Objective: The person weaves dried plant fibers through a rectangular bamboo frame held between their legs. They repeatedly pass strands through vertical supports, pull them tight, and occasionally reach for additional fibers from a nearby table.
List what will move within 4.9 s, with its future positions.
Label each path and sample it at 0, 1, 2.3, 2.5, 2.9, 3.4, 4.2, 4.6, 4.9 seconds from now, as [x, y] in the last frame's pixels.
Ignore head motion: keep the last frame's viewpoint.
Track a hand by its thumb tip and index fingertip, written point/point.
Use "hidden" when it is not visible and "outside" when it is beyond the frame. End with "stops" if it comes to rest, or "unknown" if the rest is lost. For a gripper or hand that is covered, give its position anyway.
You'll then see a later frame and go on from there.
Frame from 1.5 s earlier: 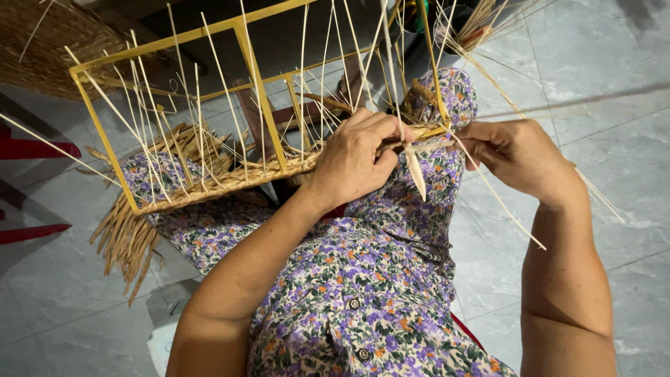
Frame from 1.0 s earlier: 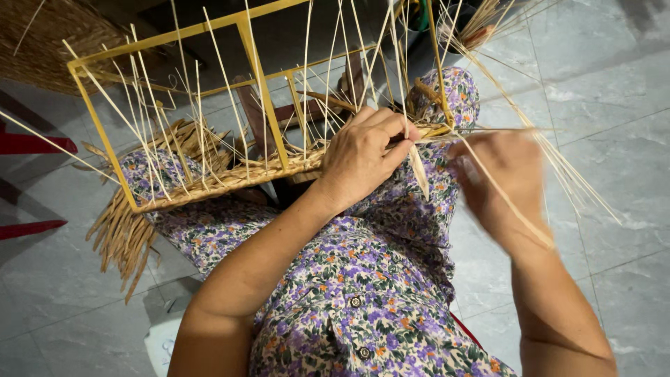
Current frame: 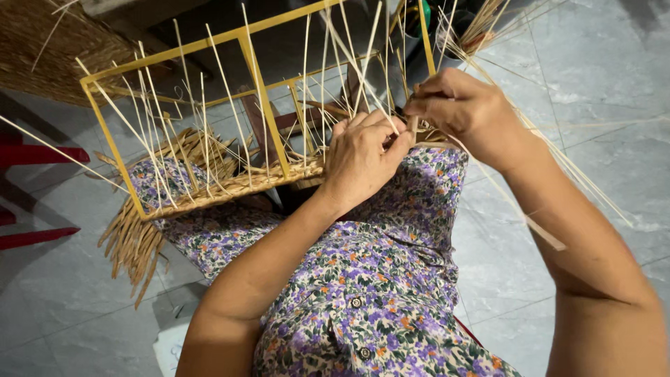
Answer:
flat dried plant fiber strand: [415, 124] [414, 131] [419, 132] [421, 136] [426, 155] [451, 160] [534, 132] [543, 185] [437, 215]
right hand: [421, 117]/[409, 104] [420, 136]/[415, 124] [430, 129]/[428, 116] [438, 133]/[434, 129] [423, 153]/[413, 156] [441, 184]/[438, 189] [460, 146]/[471, 137] [448, 156]/[447, 152] [429, 157]/[420, 148]

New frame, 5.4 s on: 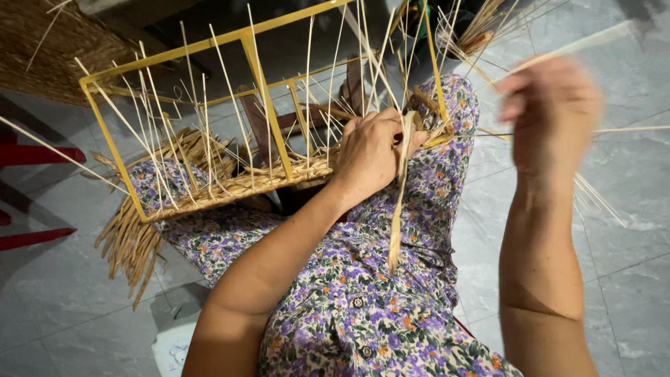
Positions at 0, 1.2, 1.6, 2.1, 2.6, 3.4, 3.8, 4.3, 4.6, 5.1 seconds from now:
flat dried plant fiber strand: [400, 188] hidden [437, 80] [429, 84] [429, 81] [421, 91] [428, 176] [406, 206] [405, 208] [530, 219]
left hand: [426, 138]/[413, 142] [418, 142]/[412, 139] [417, 139]/[409, 138] [418, 154]/[409, 137] [415, 153]/[405, 132] [420, 142]/[412, 141] [417, 139]/[408, 139] [418, 141]/[408, 143] [417, 141]/[408, 142] [408, 153]/[398, 136]

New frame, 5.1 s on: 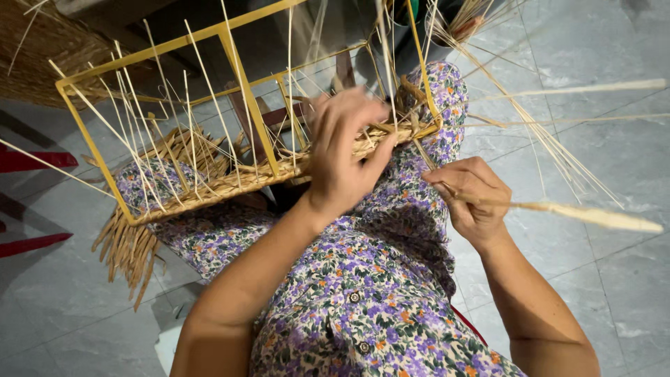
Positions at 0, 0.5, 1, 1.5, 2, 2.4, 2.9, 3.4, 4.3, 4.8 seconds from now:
flat dried plant fiber strand: [523, 206] [446, 142] [385, 54] [390, 57] [385, 60] [369, 57] [379, 42] [410, 39] [437, 72] [443, 73]
left hand: [399, 144]/[388, 127] [412, 138]/[405, 124] [410, 133]/[402, 132] [409, 134]/[403, 128] [407, 134]/[399, 126] [408, 132]/[402, 124] [408, 124]/[406, 118] [412, 115]/[400, 90] [411, 145]/[405, 131] [419, 138]/[408, 124]
right hand: [433, 182]/[433, 176] [439, 130]/[431, 118] [445, 115]/[440, 108] [426, 128]/[416, 119] [438, 126]/[416, 126] [426, 122]/[420, 116] [445, 115]/[430, 115] [421, 97]/[401, 76] [433, 39]/[446, 21] [440, 47]/[433, 58]

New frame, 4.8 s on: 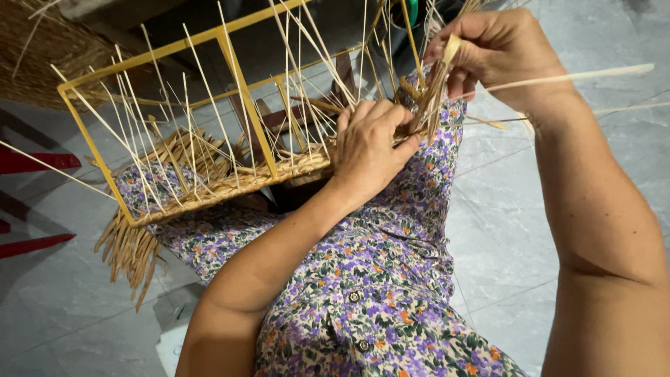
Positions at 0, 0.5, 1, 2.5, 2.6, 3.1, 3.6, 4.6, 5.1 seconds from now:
flat dried plant fiber strand: [442, 75] [442, 82] [435, 78] [424, 97] [420, 94] [486, 212] [431, 187] [445, 68] [457, 61]
left hand: [418, 140]/[407, 127] [423, 141]/[409, 129] [418, 144]/[404, 123] [414, 143]/[404, 133] [413, 138]/[405, 133] [411, 129]/[405, 131] [412, 127]/[406, 129] [403, 113]/[399, 110] [419, 141]/[409, 131]
right hand: [438, 50]/[432, 61] [444, 56]/[435, 55] [431, 46]/[421, 53] [458, 112]/[445, 87] [464, 113]/[462, 104] [511, 221]/[501, 226] [432, 162]/[422, 152] [461, 36]/[461, 28] [489, 12]/[486, 3]

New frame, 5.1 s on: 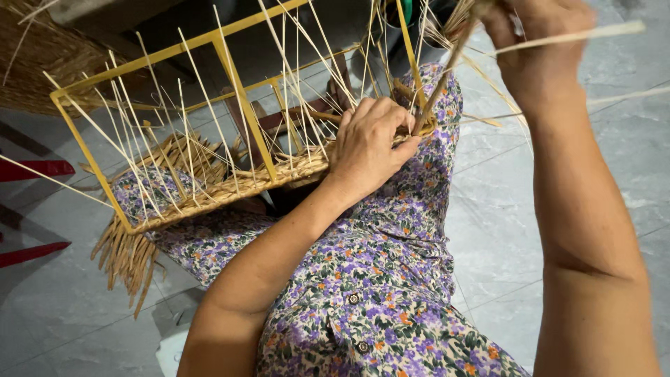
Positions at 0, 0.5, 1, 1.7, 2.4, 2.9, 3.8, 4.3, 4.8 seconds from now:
flat dried plant fiber strand: [452, 61] [438, 89] [428, 100] [432, 103] [539, 117] [455, 64] [466, 108] [440, 88] [428, 101]
right hand: [483, 11]/[481, 2] [427, 84]/[417, 85] [420, 101]/[411, 91] [433, 141]/[426, 145] [646, 133]/[634, 147] [440, 65]/[435, 55] [459, 94]/[449, 94] [425, 95]/[414, 93] [414, 121]/[399, 98]

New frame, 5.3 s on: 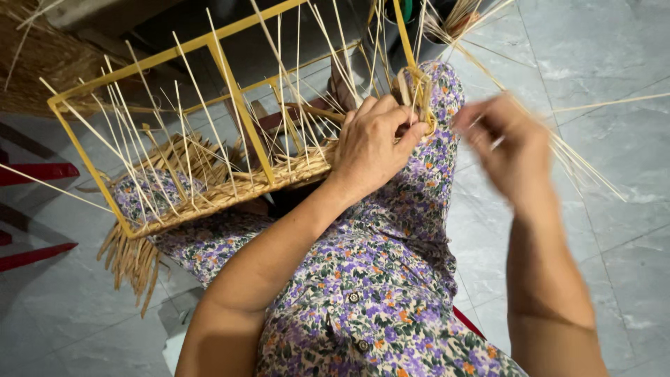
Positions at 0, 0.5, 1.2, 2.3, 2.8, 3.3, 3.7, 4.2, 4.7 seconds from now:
flat dried plant fiber strand: [421, 92] [447, 141] [538, 92] [482, 58] [440, 165] [443, 144] [484, 129] [439, 68] [452, 69]
left hand: [426, 131]/[411, 129] [419, 128]/[401, 129] [419, 141]/[410, 130] [420, 120]/[415, 117] [415, 134]/[410, 129] [416, 139]/[412, 132] [408, 135]/[407, 130] [415, 142]/[407, 129] [418, 138]/[409, 130]
right hand: [455, 123]/[457, 115] [462, 145]/[472, 144] [642, 71]/[648, 69] [433, 114]/[433, 110] [481, 156]/[464, 158] [451, 143]/[446, 148] [478, 106]/[467, 101] [449, 38]/[456, 31] [463, 44]/[468, 34]

